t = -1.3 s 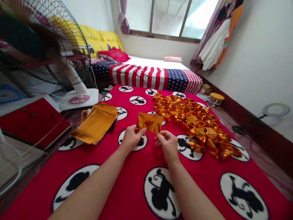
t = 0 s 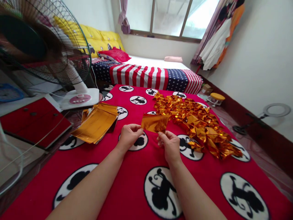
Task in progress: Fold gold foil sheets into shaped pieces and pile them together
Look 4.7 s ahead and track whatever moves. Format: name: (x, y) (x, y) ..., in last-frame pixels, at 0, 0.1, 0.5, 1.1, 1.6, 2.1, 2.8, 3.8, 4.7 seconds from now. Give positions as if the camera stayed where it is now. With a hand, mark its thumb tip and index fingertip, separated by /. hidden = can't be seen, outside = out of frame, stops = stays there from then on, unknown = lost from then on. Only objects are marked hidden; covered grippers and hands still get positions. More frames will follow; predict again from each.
gold foil sheet with white backing: (155, 123) (155, 123) (158, 121) (153, 124) (153, 123) (147, 129) (147, 134) stops
left hand: (144, 130)/(144, 131) (144, 129)/(144, 131) (137, 123)/(137, 122) (144, 130)/(146, 128) (142, 129)/(146, 123) (138, 123)/(140, 123) (134, 146)/(145, 135) (139, 140)/(137, 141) (137, 138)/(136, 140)
right hand: (159, 132)/(160, 138) (159, 131)/(160, 138) (163, 130)/(164, 136) (158, 133)/(164, 124) (161, 134)/(167, 122) (160, 139)/(155, 136) (155, 145)/(152, 142) (156, 143)/(158, 146) (159, 141)/(159, 147)

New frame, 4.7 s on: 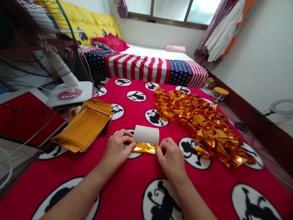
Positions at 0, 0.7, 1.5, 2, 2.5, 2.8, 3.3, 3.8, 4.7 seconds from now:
left hand: (134, 142)/(134, 145) (134, 141)/(133, 145) (133, 141)/(132, 145) (133, 142)/(133, 141) (141, 143)/(137, 144) (143, 148)/(138, 144) (134, 147)/(137, 144) (138, 150)/(137, 145) (136, 144)/(137, 144)
right hand: (160, 146)/(160, 153) (160, 146)/(161, 152) (160, 145)/(159, 152) (159, 146)/(160, 151) (156, 147)/(154, 147) (145, 148)/(154, 147) (158, 151)/(155, 147) (160, 152)/(155, 147) (159, 151)/(157, 148)

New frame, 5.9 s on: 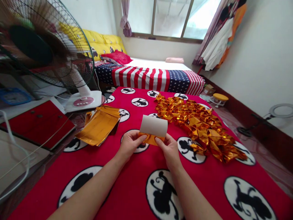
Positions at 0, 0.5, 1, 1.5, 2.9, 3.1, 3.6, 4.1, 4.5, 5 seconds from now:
gold foil sheet with white backing: (153, 130) (152, 130) (152, 132) (159, 129) (154, 128) (154, 132) (150, 133) (152, 130) (154, 130) (158, 130)
left hand: (149, 136)/(147, 137) (152, 142)/(150, 140) (150, 146)/(149, 147) (144, 139)/(142, 140) (144, 132)/(140, 143) (144, 133)/(141, 143) (153, 144)/(149, 150) (144, 135)/(140, 147) (148, 136)/(142, 148) (139, 132)/(139, 125)
right hand: (156, 138)/(156, 133) (154, 138)/(155, 133) (153, 139)/(153, 135) (163, 136)/(162, 135) (160, 139)/(161, 145) (160, 138)/(160, 144) (157, 139)/(156, 144) (158, 139)/(160, 144) (156, 138)/(155, 147) (168, 136)/(167, 142)

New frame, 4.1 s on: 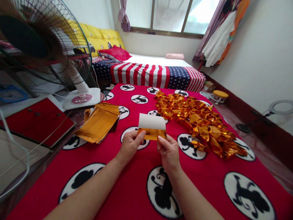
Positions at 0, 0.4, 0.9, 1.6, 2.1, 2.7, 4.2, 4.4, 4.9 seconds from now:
gold foil sheet with white backing: (152, 127) (154, 127) (159, 126) (149, 142) stops
left hand: (145, 132)/(140, 144) (148, 133)/(143, 145) (139, 129)/(139, 121) (144, 131)/(144, 128) (146, 134)/(146, 133) (146, 137)/(147, 131) (145, 136)/(145, 134) (146, 136)/(145, 134) (146, 136)/(146, 131)
right hand: (159, 136)/(161, 141) (156, 135)/(156, 143) (168, 133)/(167, 139) (169, 132)/(166, 131) (161, 134)/(160, 134) (155, 138)/(155, 135) (158, 136)/(160, 137) stops

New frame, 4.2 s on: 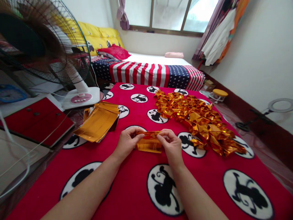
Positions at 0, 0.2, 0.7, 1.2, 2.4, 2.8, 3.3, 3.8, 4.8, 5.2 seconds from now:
left hand: (145, 135)/(145, 133) (146, 135)/(145, 133) (145, 135)/(146, 130) (147, 137)/(147, 138) (147, 136)/(149, 138) (148, 136)/(149, 138) (145, 134)/(144, 135) (143, 133)/(142, 134) (142, 133)/(140, 135) (142, 133)/(139, 135)
right hand: (158, 135)/(159, 136) (158, 134)/(159, 136) (158, 134)/(159, 136) (154, 138)/(156, 136) (157, 136)/(159, 135) (157, 136)/(163, 134) (162, 134)/(167, 134) stops

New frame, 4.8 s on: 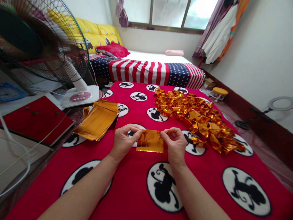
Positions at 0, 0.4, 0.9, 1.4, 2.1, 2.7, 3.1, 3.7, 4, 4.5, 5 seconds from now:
left hand: (141, 131)/(140, 133) (141, 131)/(139, 134) (139, 136)/(137, 135) (139, 137)/(143, 138) (145, 138)/(143, 138) (146, 135)/(141, 139) (143, 135)/(141, 138) (147, 139)/(141, 138) (144, 137)/(141, 138) (143, 139)/(138, 138) (146, 133)/(142, 134)
right hand: (162, 132)/(168, 132) (160, 132)/(167, 133) (158, 137)/(162, 134) (160, 137)/(157, 138) (153, 137)/(157, 138) (158, 136)/(158, 138) (161, 136)/(159, 137) (155, 136)/(159, 136) (159, 136)/(160, 136) (161, 137)/(160, 136) (159, 132)/(158, 134)

